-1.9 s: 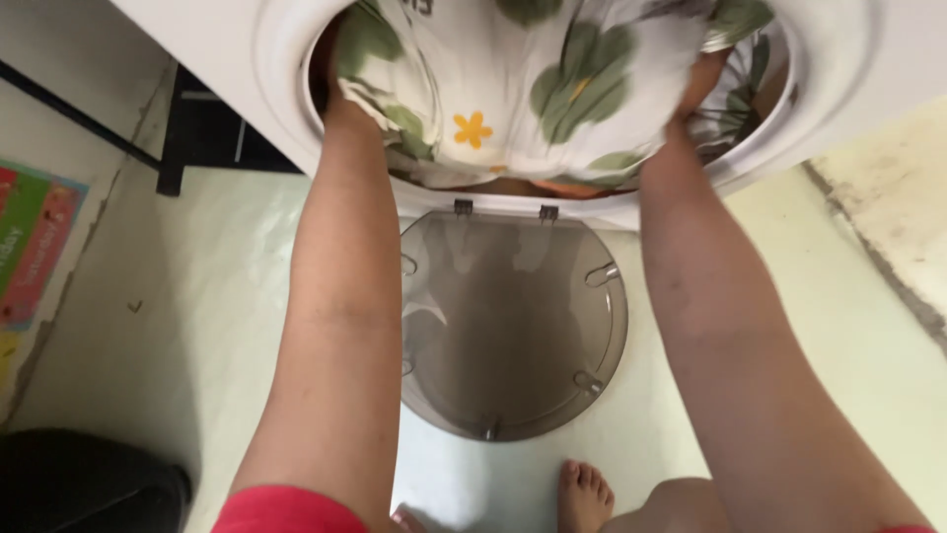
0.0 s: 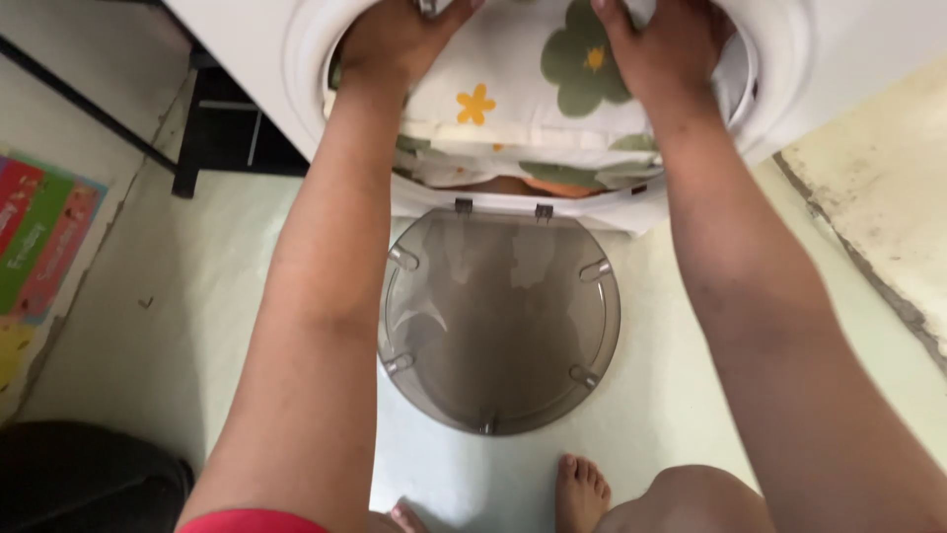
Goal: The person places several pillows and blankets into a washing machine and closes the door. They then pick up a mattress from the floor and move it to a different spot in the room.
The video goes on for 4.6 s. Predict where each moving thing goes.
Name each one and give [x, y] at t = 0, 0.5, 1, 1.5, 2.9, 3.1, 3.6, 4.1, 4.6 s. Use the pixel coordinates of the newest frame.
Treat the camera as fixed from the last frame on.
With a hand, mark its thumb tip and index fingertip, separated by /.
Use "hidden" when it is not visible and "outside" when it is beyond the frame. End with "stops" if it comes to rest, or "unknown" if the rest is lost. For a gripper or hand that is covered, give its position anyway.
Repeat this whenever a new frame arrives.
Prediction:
white pillow with green flowers: [530, 81] [541, 87] [522, 68] [521, 134] stops
left hand: [480, 4]/[430, 0] [486, 39]/[434, 19] [449, 137]/[407, 71] unknown

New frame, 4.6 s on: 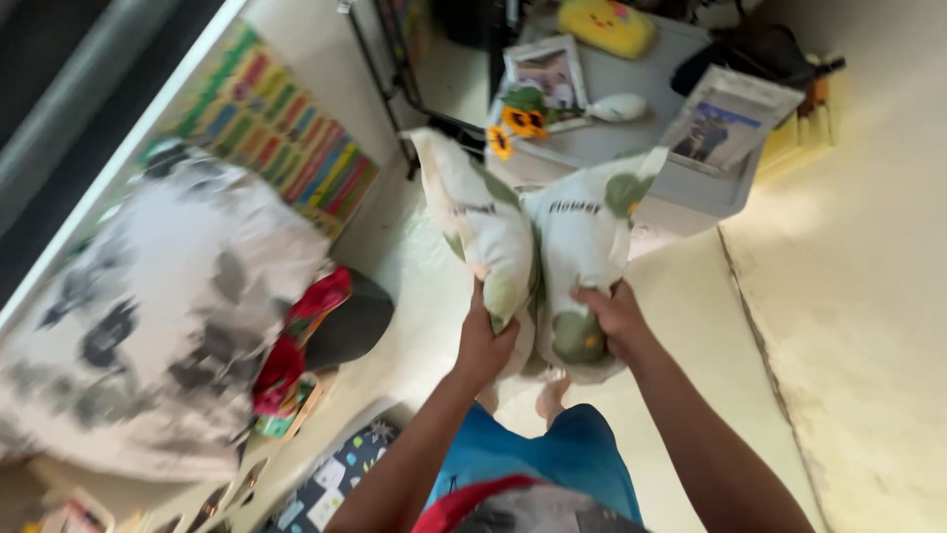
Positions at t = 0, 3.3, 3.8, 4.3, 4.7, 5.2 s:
white pillow with green flowers: [536, 259] [594, 176] [587, 183] [591, 184] [597, 188] [582, 198]
left hand: [512, 319]/[481, 265] [577, 155]/[576, 150] [583, 145]/[571, 140] [570, 170]/[561, 153] [566, 178]/[570, 160] [553, 216]/[558, 212]
right hand: [574, 290]/[579, 268] [646, 146]/[657, 146] [575, 203]/[602, 188] unknown

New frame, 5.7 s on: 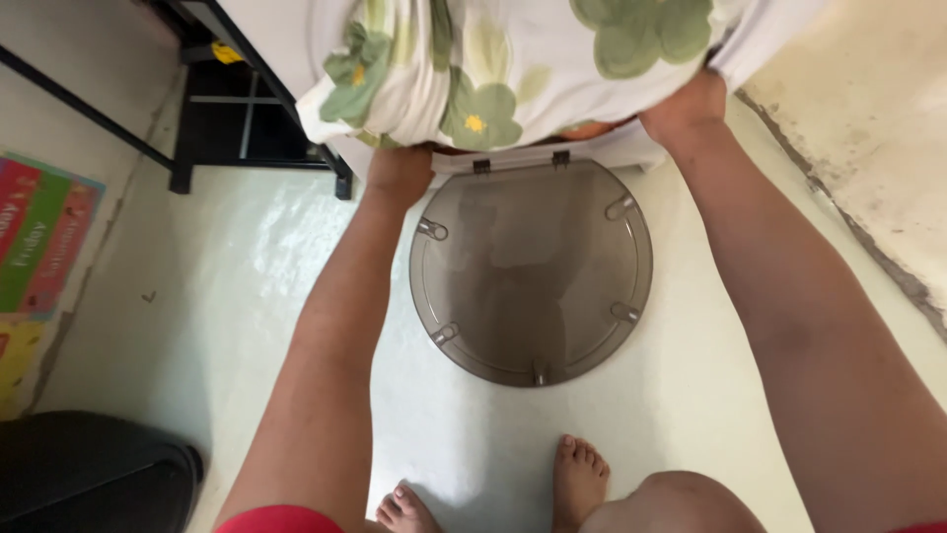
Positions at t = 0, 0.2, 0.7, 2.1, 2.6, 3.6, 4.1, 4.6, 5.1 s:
white pillow with green flowers: [525, 67] [525, 67] [529, 93] [477, 46] [495, 65] [534, 39] [526, 64] [557, 25] [512, 24]
left hand: [429, 174]/[426, 149] [423, 195]/[420, 164] [454, 161]/[456, 82] [607, 6]/[604, 2] [627, 61]/outside [481, 1]/outside [413, 113]/[422, 33] [459, 9]/outside [399, 40]/outside
right hand: [639, 81]/[646, 56] [630, 107]/[639, 80] [625, 138]/[631, 104] [601, 204]/[611, 158] [614, 144]/[649, 93] outside outside [656, 36]/[713, 24] outside

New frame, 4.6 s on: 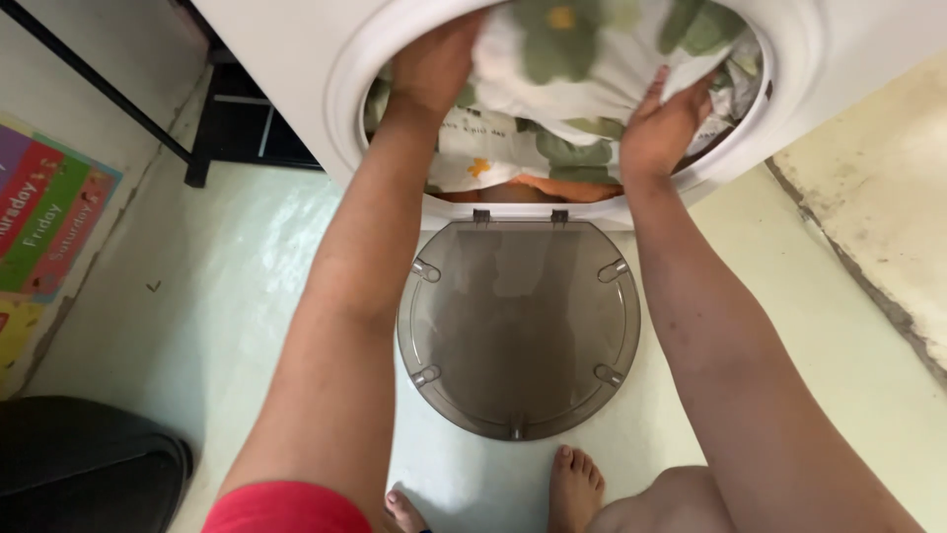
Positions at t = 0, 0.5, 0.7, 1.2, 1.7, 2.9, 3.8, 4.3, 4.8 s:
white pillow with green flowers: [577, 56] [540, 51] [541, 59] [510, 41] stops
left hand: [490, 36]/[514, 3] [433, 60]/outside [444, 82]/[439, 6] [314, 267]/[238, 173] unknown
right hand: [666, 72]/[718, 65] [640, 24]/outside [656, 27]/[716, 1] [474, 198]/[479, 106] unknown

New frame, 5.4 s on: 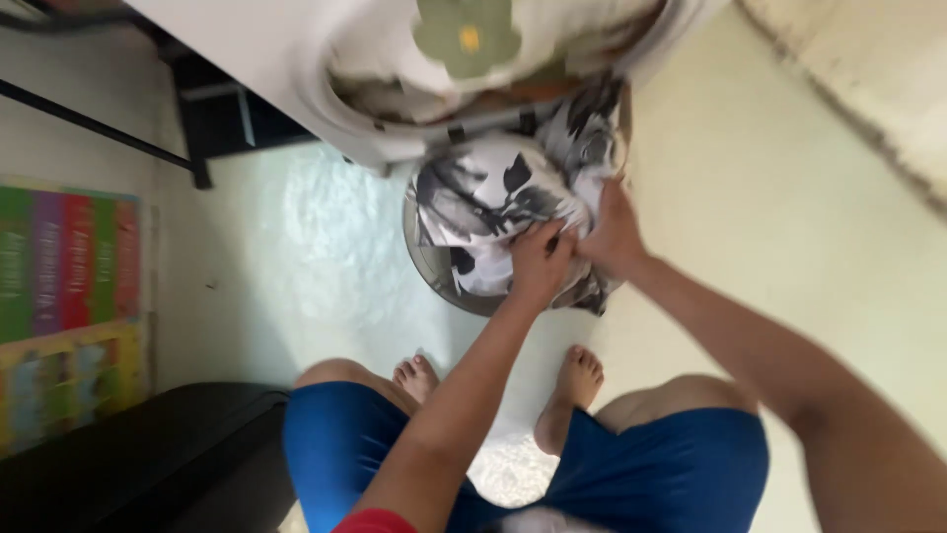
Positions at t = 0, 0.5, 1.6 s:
white pillow with green flowers: [473, 37] [473, 37] [500, 27]
white pillow with gray and black floral print: [525, 207] [534, 211] [565, 225]
left hand: [571, 232]/[565, 226] [492, 217]/[449, 193] [526, 2]/outside
right hand: [570, 228]/[601, 175] [632, 181]/[627, 184] [586, 206]/[602, 184]

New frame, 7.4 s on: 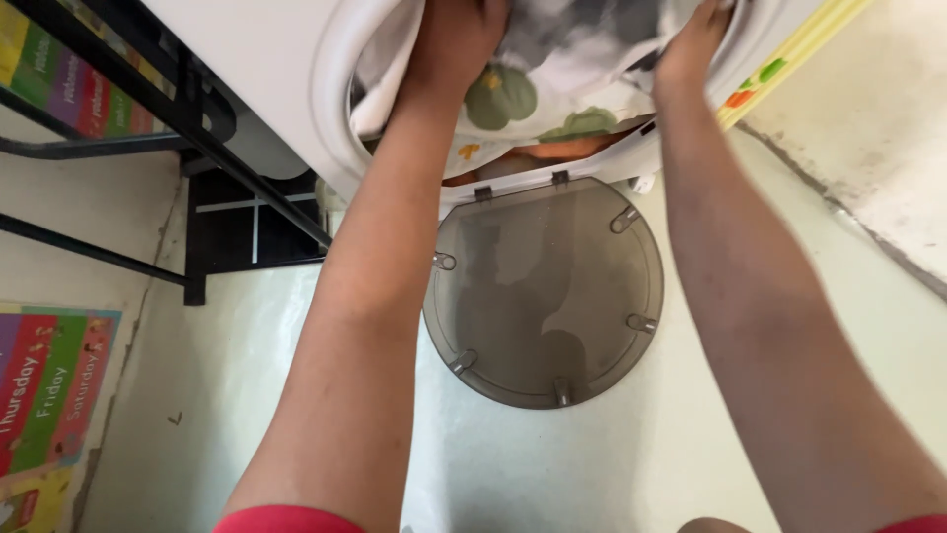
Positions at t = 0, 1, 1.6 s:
white pillow with gray and black floral print: [570, 37] [549, 54] [545, 34]
right hand: outside [583, 98]/[643, 20] [593, 421]/[600, 330]

